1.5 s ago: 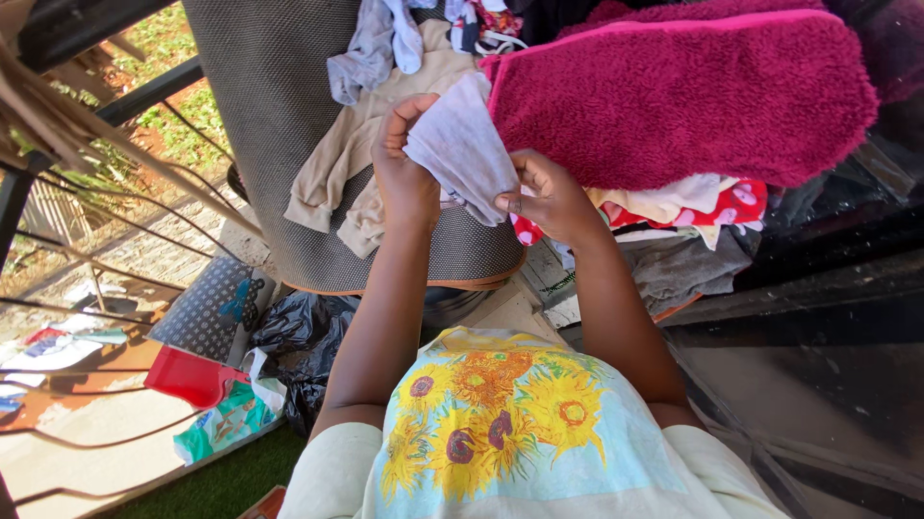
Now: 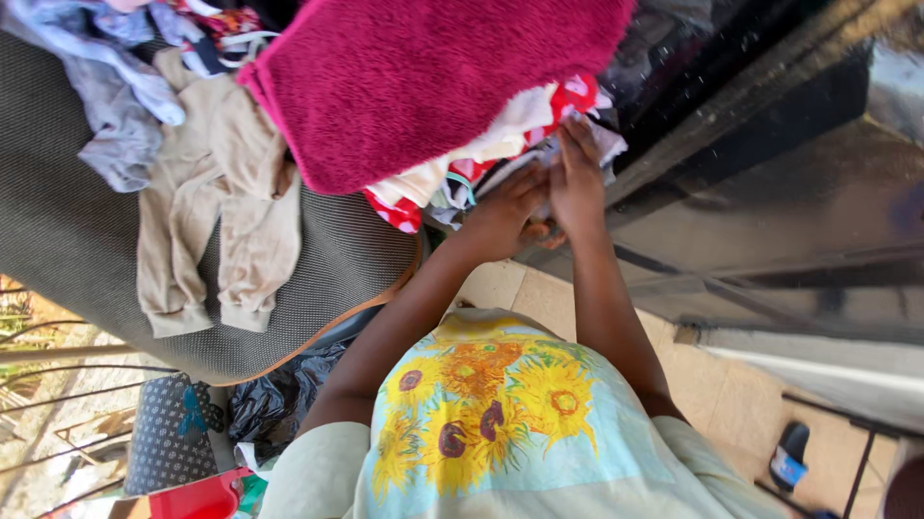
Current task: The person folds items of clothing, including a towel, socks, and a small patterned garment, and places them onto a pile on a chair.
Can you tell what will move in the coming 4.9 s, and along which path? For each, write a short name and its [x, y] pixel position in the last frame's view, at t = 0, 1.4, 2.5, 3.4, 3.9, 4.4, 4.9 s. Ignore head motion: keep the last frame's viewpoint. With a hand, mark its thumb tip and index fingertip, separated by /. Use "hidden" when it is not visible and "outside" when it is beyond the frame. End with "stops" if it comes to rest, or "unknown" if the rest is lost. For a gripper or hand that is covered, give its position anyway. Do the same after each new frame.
light lilac-gray garment: [595, 147] [371, 218] stops
blue floral patterned garment: [133, 75] [294, 243] [273, 254] [301, 216] [241, 210] [311, 182] [282, 236]
left hand: [544, 228]/[553, 182] [279, 219]/[259, 195] [208, 212]/[227, 203] [298, 218]/[324, 222] [180, 223]/[127, 194] [40, 276]/[31, 296] [266, 195]/[254, 187]
right hand: [558, 153]/[559, 125] [304, 184]/[280, 168] [316, 209]/[292, 190] [311, 204]/[283, 166] [310, 123]/[284, 116] [354, 75]/[357, 72] [256, 189]/[287, 184]

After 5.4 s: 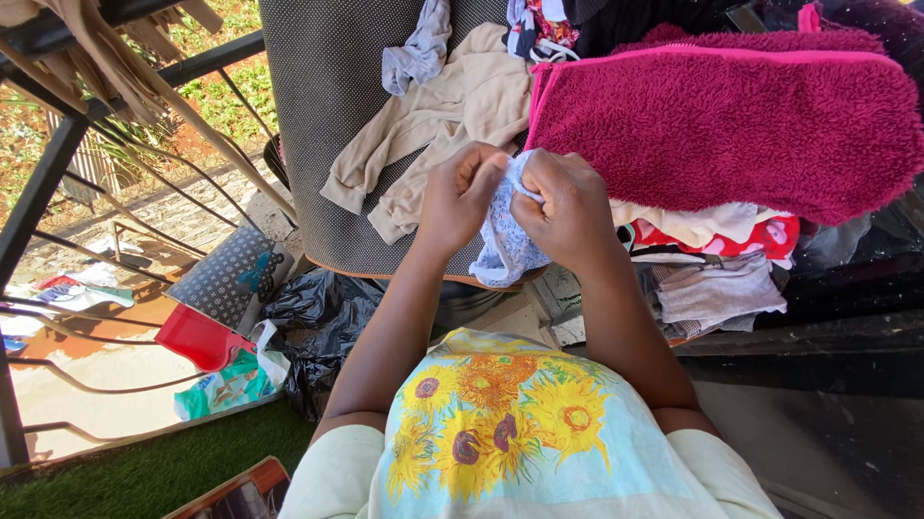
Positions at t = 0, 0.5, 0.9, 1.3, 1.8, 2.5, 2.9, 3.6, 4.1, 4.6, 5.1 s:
blue floral patterned garment: [507, 228] [548, 147] [517, 153] [525, 146] [499, 158] [473, 169] [481, 131] [475, 161] [460, 139] [449, 139] [458, 143]
left hand: [492, 158]/[503, 163] [491, 224]/[459, 131] [364, 147]/[353, 122] [418, 163]/[405, 164] [365, 150]/[381, 127] [271, 91]/[286, 97] [390, 122]/[449, 123] [445, 173]/[443, 147] [369, 144]/[371, 137] [372, 147]/[362, 96] [403, 151]/[380, 108]
right hand: [522, 191]/[538, 188] [594, 113]/[631, 42] [684, 73]/[688, 58] [658, 77]/[678, 50] [644, 86]/[658, 78] [664, 152]/[676, 139] [539, 144]/[500, 132] [505, 189]/[501, 168] [554, 110]/[540, 97] [522, 135]/[531, 104] [534, 139]/[538, 96]

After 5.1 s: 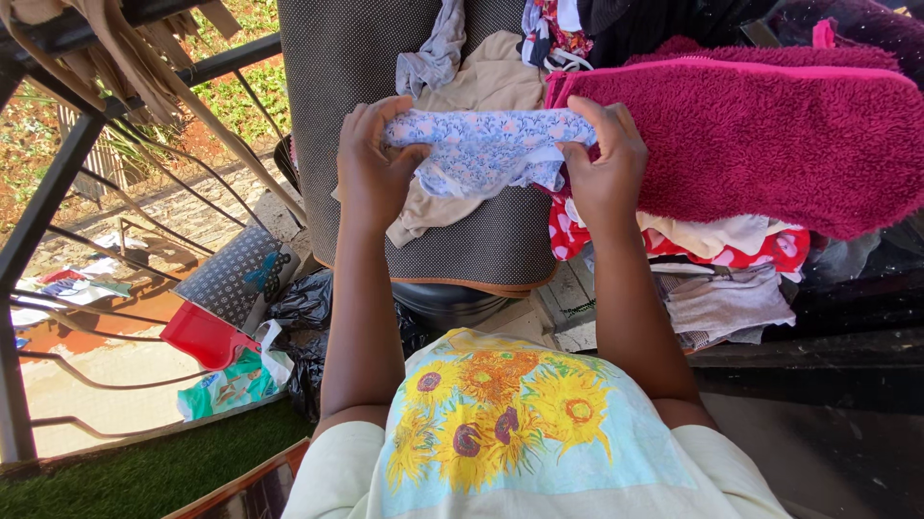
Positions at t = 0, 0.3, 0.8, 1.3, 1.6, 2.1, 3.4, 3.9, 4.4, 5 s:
blue floral patterned garment: [488, 146] [492, 168] [490, 151] [480, 194] [515, 164] [850, 105] [785, 94] stops
gray baby tights: [430, 58] [430, 58] [430, 58] [430, 58] [430, 58] [430, 58] [437, 26] [527, 65] [767, 241] [811, 194]
left hand: [431, 151]/[411, 106] [432, 143]/[400, 151] [497, 131]/[492, 112] [456, 143]/[460, 119] [488, 215]/[481, 168] unknown
right hand: [563, 145]/[572, 101] [549, 149]/[577, 145] [543, 137]/[515, 129] [490, 178]/[517, 127] [541, 126]/[546, 106] [863, 79]/outside [642, 130]/[662, 104] [517, 161]/[547, 113] [668, 155]/[663, 150] [755, 159]/[751, 141]

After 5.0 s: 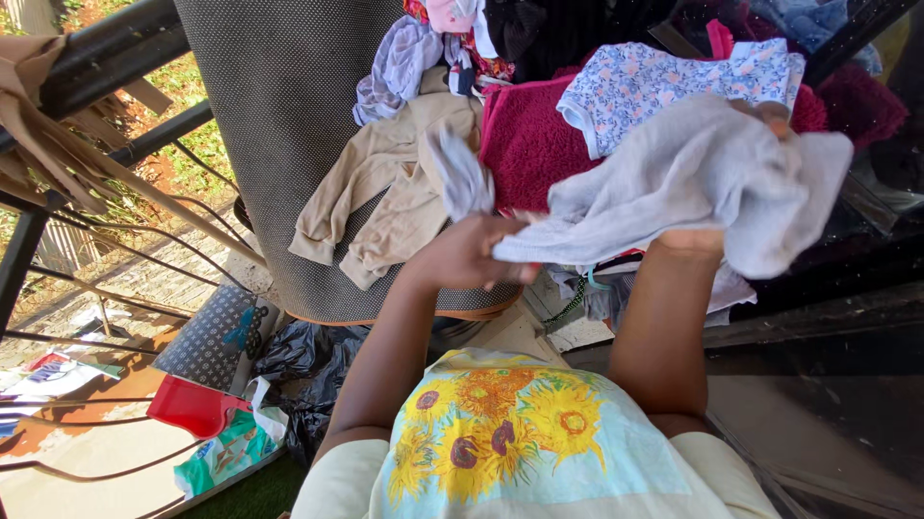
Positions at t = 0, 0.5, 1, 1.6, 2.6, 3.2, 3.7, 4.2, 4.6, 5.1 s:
gray baby tights: [679, 187] [599, 183] [533, 192] [517, 195] [533, 191] [504, 172] [489, 176] [474, 183] [462, 173] [501, 148]
left hand: [519, 274]/[528, 234] [551, 252]/[562, 149] [482, 163]/[485, 150] [506, 160]/[508, 178] [536, 174]/[523, 99] [497, 83]/[469, 66] [451, 82]/[423, 71] [442, 165]/[456, 183] [475, 198]/[481, 177] [483, 212]/[476, 209]
right hand: [682, 152]/[676, 137] [586, 159]/[595, 148] [620, 166]/[618, 143] [519, 225]/[533, 172] [532, 163]/[542, 149] [499, 244]/[489, 228] [517, 197]/[493, 182] [526, 170]/[500, 163] [507, 158]/[486, 156] [573, 118]/[548, 112]

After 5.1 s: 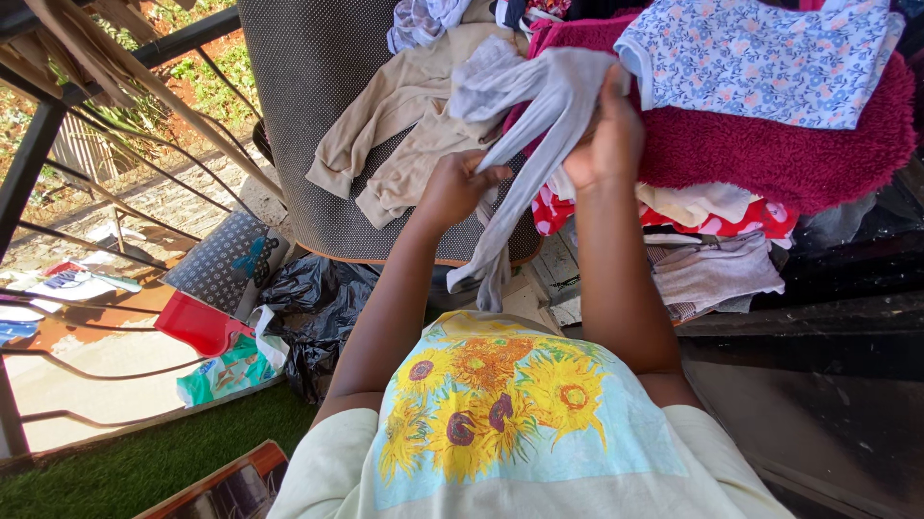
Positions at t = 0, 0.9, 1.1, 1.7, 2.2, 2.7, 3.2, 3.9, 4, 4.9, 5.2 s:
gray baby tights: [546, 104] [544, 82] [513, 85] [530, 71] [538, 102] [513, 61] [530, 88] [541, 97] [540, 95] [527, 54] [534, 100]
left hand: [505, 175]/[497, 171] [437, 132]/[444, 126] [489, 93]/[497, 62] [520, 35]/outside [499, 40]/outside [520, 64]/outside [503, 81]/[510, 31] [501, 77]/[517, 64] [528, 85]/[533, 50] [519, 29]/outside [443, 28]/outside
right hand: [615, 77]/[587, 67] [609, 40]/[582, 39] [556, 56]/[533, 58] [549, 80]/[549, 75] [608, 98]/[574, 79] [553, 104]/[543, 98] [614, 32]/[566, 22] [605, 36]/[589, 29] [586, 41]/[570, 36] [519, 156]/[500, 130] [576, 91]/[518, 106]

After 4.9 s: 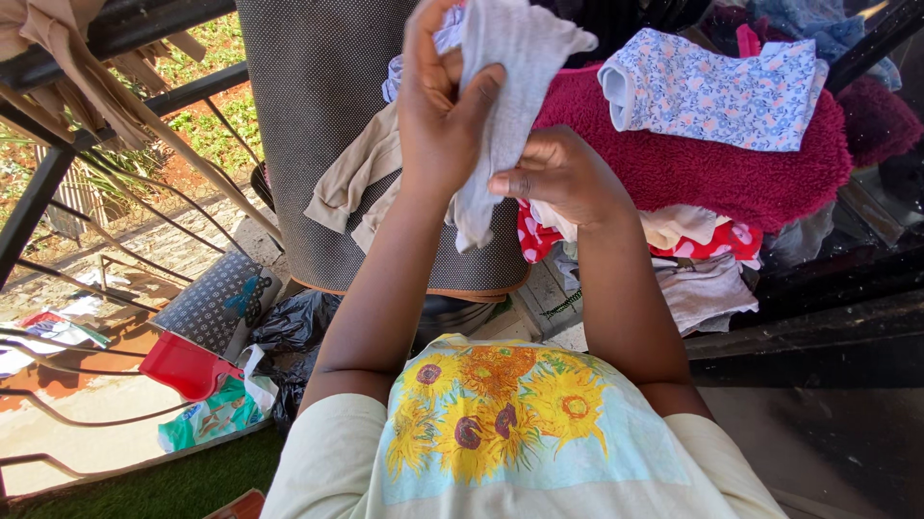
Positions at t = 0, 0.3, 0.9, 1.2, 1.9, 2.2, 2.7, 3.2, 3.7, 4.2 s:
gray baby tights: [508, 94] [514, 133] [504, 163] [528, 170] [504, 138] [516, 130] [569, 132] [543, 147] [539, 143] [547, 149]
left hand: [500, 72]/outside [435, 71]/[438, 17] [472, 130]/[456, 115] [481, 132]/[467, 124] [497, 127]/[499, 105] [518, 138]/[495, 97] [465, 161]/[471, 164] [525, 156]/[526, 157] [530, 150]/[525, 145] [511, 165]/[518, 159]
right hand: [502, 183]/[486, 161] [550, 124]/[500, 138] [528, 114]/[510, 103] [560, 98]/[528, 104] [498, 144]/[498, 116] [514, 131]/[507, 115] [635, 73]/[629, 57] [561, 121]/[543, 104] [562, 122]/[534, 118] [604, 103]/[557, 86]

